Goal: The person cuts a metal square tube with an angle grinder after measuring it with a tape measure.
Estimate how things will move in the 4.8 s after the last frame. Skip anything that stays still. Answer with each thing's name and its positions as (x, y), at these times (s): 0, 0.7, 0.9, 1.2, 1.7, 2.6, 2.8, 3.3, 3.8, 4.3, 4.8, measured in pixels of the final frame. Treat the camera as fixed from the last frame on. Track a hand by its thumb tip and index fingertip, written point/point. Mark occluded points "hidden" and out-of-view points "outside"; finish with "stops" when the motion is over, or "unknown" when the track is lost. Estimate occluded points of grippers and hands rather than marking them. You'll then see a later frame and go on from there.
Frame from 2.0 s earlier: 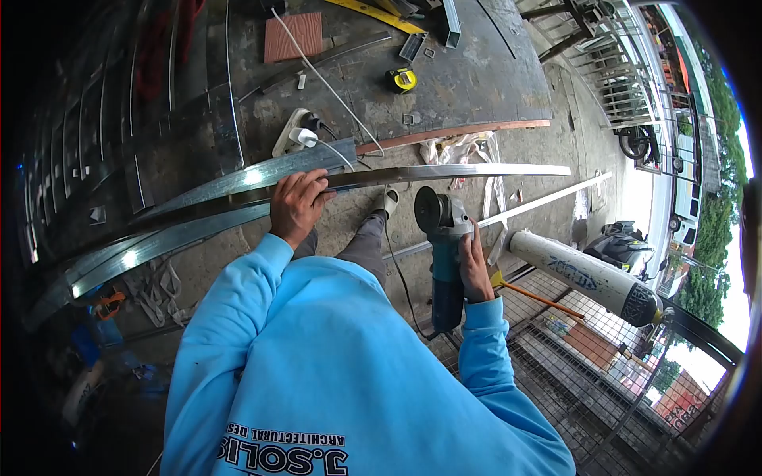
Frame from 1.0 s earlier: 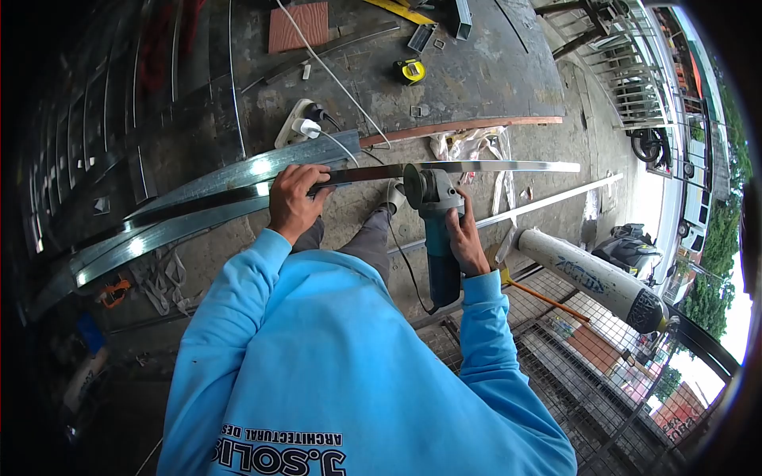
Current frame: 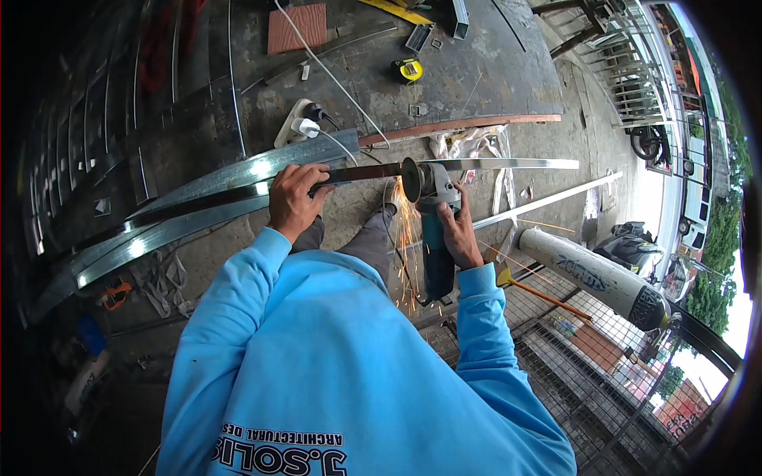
teal angle grinder: (435, 226) (430, 237) (444, 243) (440, 236) (429, 226) (431, 226) (432, 226) (433, 229) (431, 232) stops
long metal square tube: (262, 189) (242, 191) (242, 191) (241, 191) (240, 192) (238, 192) (238, 193) (240, 191) (242, 190) stops
right hand: (439, 203)/(447, 184) (439, 213)/(441, 199) (463, 214)/(455, 202) (457, 206)/(454, 194) (438, 197)/(443, 185) (441, 196)/(444, 186) (441, 196)/(444, 186) (441, 198)/(443, 187) stops

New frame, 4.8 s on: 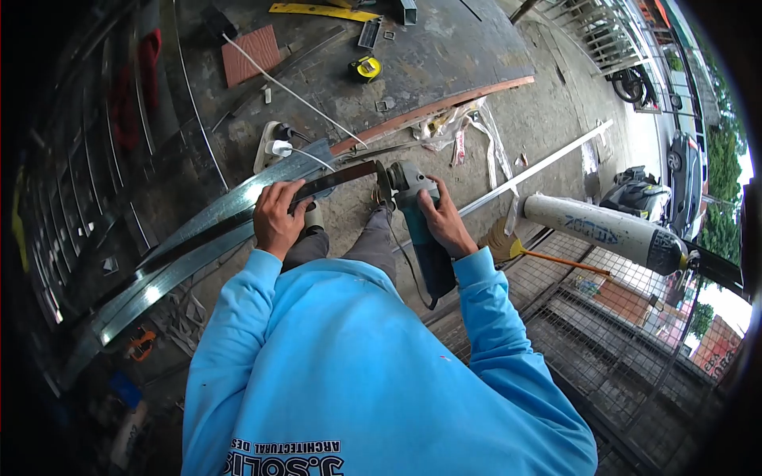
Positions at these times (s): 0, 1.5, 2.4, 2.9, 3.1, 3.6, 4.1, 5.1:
long metal square tube: (236, 223) (239, 219) (235, 220) (254, 213) (253, 214) (238, 217) stops

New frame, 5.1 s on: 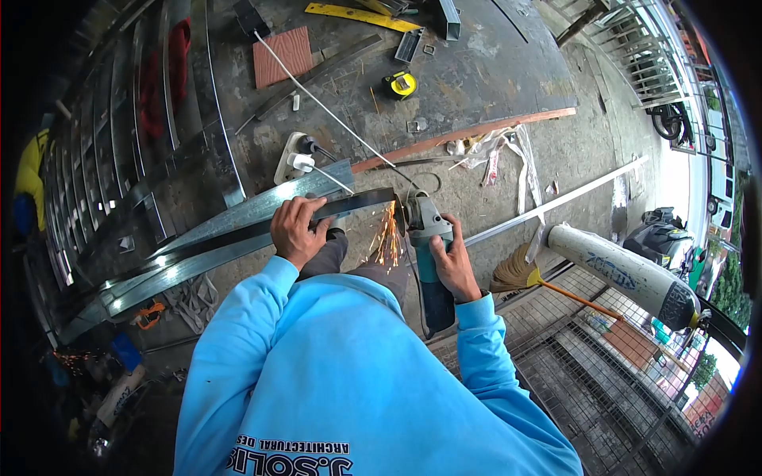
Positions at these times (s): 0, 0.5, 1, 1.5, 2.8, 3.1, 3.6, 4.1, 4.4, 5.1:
teal angle grinder: (429, 257) (428, 255) (429, 257) (429, 257) (429, 254) (428, 255) (455, 278) (457, 295) (460, 292) (495, 254)
left hand: (331, 217)/(322, 201) (332, 217)/(322, 202) (332, 216)/(322, 201) (332, 217)/(322, 200) (334, 216)/(322, 201) (334, 216)/(323, 200) (333, 219)/(324, 200) (330, 224)/(323, 205) (328, 231)/(318, 206) (322, 232)/(320, 209)
right hand: (431, 236)/(442, 217) (429, 233)/(441, 212) (431, 233)/(441, 212) (433, 232)/(440, 213) (429, 229)/(437, 209) (429, 230)/(437, 211) (470, 250)/(467, 238) (455, 282)/(474, 259) (453, 284)/(478, 256) (527, 253)/(495, 215)

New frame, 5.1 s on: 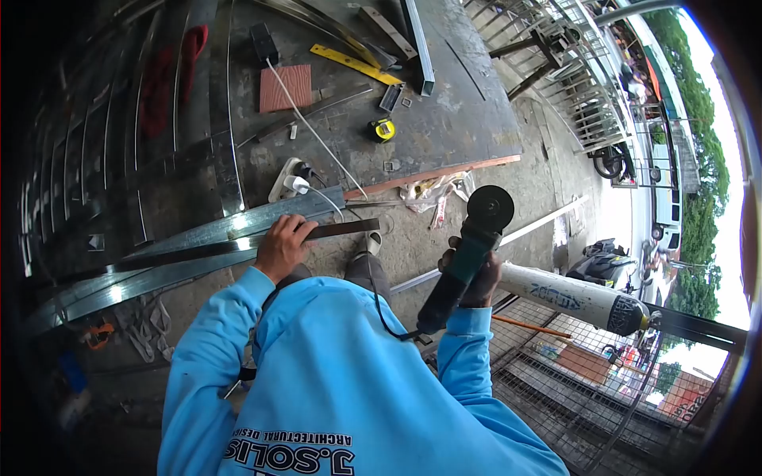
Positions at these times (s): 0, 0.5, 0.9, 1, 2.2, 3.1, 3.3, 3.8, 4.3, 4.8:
teal angle grinder: (466, 258) (467, 277) (448, 287) (439, 288) (417, 284) (408, 270) (409, 268) (415, 274) (420, 266) (419, 269)
right hand: (491, 253)/(464, 229) (502, 267)/(472, 253) (454, 266)/(462, 257) (433, 272)/(454, 252) (424, 264)/(422, 256) (419, 242)/(404, 248) (417, 242)/(403, 250) (416, 250)/(411, 246) (397, 260)/(425, 228) (393, 268)/(423, 230)

